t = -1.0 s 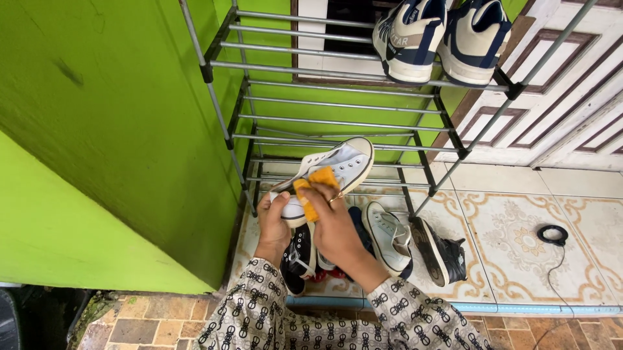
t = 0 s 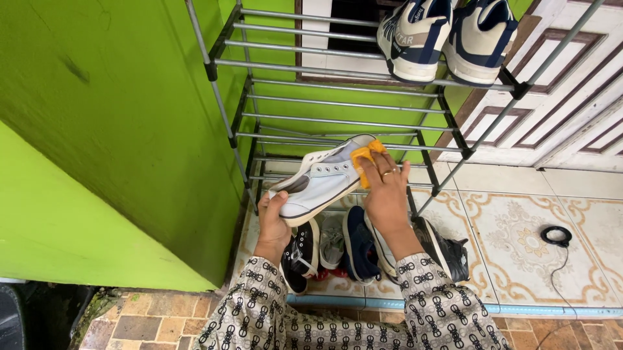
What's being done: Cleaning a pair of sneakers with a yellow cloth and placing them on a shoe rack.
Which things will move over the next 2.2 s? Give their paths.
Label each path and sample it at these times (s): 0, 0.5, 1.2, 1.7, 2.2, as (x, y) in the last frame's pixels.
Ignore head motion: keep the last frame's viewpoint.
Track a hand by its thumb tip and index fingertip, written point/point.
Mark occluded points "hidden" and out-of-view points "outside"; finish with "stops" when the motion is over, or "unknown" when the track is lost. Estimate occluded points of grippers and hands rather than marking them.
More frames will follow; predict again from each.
white canvas sneaker: (322, 181) (330, 175) (322, 182) (321, 193) (276, 168)
yellow cloth: (365, 158) (318, 186) (365, 159) (394, 166) (356, 191)
left hand: (283, 193)/(290, 184) (289, 194)/(294, 185) (271, 192)/(285, 180) (262, 191)/(279, 185) (258, 185)/(277, 162)
right hand: (376, 187)/(361, 159) (326, 216)/(305, 193) (377, 182)/(359, 161) (398, 169)/(396, 148) (350, 186)/(353, 176)

